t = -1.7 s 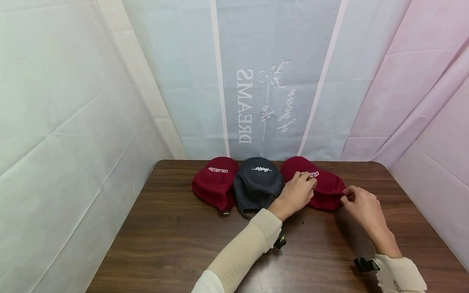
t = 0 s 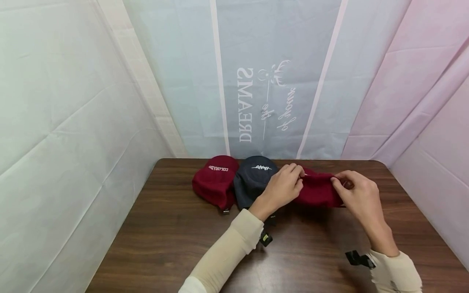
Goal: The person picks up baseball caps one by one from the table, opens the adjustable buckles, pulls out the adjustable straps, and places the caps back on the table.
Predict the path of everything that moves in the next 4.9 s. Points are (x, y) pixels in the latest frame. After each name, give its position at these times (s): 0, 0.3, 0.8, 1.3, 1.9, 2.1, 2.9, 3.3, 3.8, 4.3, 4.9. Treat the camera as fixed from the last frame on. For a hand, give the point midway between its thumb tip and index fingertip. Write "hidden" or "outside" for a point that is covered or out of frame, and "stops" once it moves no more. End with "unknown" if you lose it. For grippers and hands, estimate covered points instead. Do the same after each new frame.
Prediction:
burgundy baseball cap: (316, 189) (316, 188) (316, 185) (317, 182) (318, 181) (318, 181) (320, 182) (319, 179) (315, 181) (315, 209) (307, 217)
left hand: (307, 180) (311, 188) (310, 199) (309, 194) (310, 196) (311, 198) (314, 190) (311, 182) (311, 179) (310, 178) (302, 183)
right hand: (340, 180) (338, 178) (336, 172) (335, 165) (338, 165) (338, 164) (346, 168) (340, 171) (324, 178) (329, 178) (324, 187)

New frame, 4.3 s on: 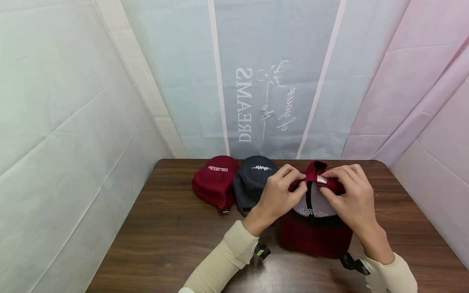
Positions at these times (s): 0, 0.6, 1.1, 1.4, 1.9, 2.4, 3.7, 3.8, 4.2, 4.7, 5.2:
burgundy baseball cap: (314, 212) (306, 220) (297, 222) (296, 224) (294, 227) (292, 232) (291, 235) stops
left hand: (309, 181) (301, 186) (291, 184) (293, 186) (302, 191) (300, 195) (293, 190) (292, 189) (293, 192) (292, 195) (291, 196)
right hand: (328, 181) (323, 189) (311, 193) (309, 193) (306, 194) (303, 196) (300, 197) stops

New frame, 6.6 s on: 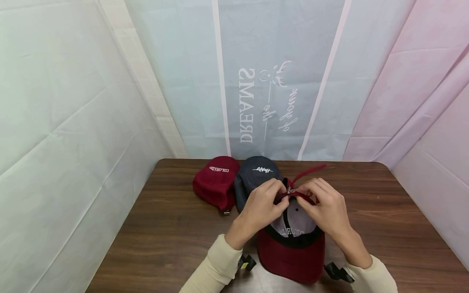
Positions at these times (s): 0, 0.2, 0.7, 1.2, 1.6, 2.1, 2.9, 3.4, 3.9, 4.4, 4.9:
burgundy baseball cap: (292, 234) (291, 234) (288, 234) (286, 237) (286, 238) (285, 239) (284, 240) (283, 240) (282, 240) stops
left hand: (289, 198) (287, 197) (285, 197) (284, 199) (282, 200) (281, 200) (277, 199) (276, 200) (273, 201) (271, 202) (253, 198)
right hand: (302, 197) (300, 197) (295, 198) (294, 200) (293, 200) (293, 201) (293, 201) (292, 202) (292, 202) (292, 203) (304, 199)

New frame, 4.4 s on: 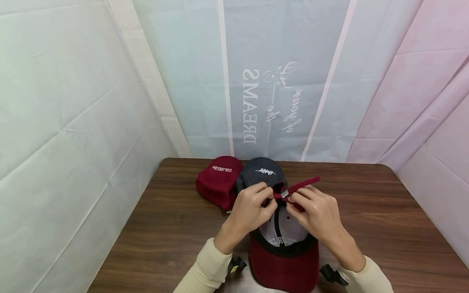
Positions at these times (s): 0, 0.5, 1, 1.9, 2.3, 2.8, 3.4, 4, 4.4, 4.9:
left hand: (274, 202) (256, 198) (259, 194) (283, 192) (285, 195) (281, 197) (277, 193) (268, 186) (275, 195) (283, 207)
right hand: (294, 204) (306, 200) (304, 198) (294, 197) (292, 196) (290, 200) (294, 200) (301, 196) stops

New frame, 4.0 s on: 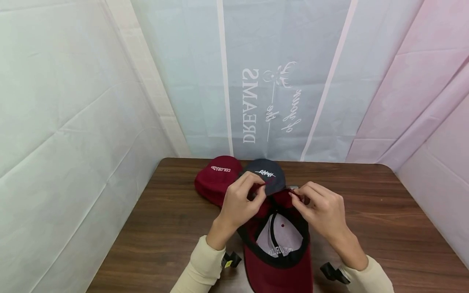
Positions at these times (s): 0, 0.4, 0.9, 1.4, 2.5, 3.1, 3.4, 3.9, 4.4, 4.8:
burgundy baseball cap: (278, 243) (278, 242) (280, 243) (283, 242) (282, 240) (276, 230) (273, 224) (270, 219) (267, 216) (271, 216)
left hand: (268, 187) (275, 196) (283, 208) (283, 204) (279, 191) (271, 181) (265, 177) (259, 173) stops
right hand: (301, 197) (301, 195) (303, 195) (305, 194) (303, 194) (300, 200) (299, 203) (301, 211) (303, 218) (310, 217)

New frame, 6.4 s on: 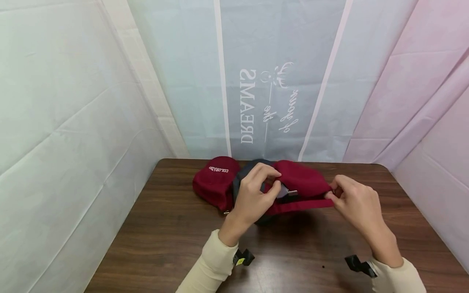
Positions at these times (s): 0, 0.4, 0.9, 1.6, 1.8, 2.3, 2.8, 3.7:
burgundy baseball cap: (299, 186) (303, 179) (304, 173) (306, 180) (306, 181) (304, 184) (300, 188) (303, 193)
left hand: (284, 179) (290, 178) (296, 178) (305, 192) (307, 195) (309, 199) (309, 205) (311, 210)
right hand: (338, 194) (339, 184) (341, 175) (341, 179) (340, 181) (339, 185) (333, 189) (331, 191)

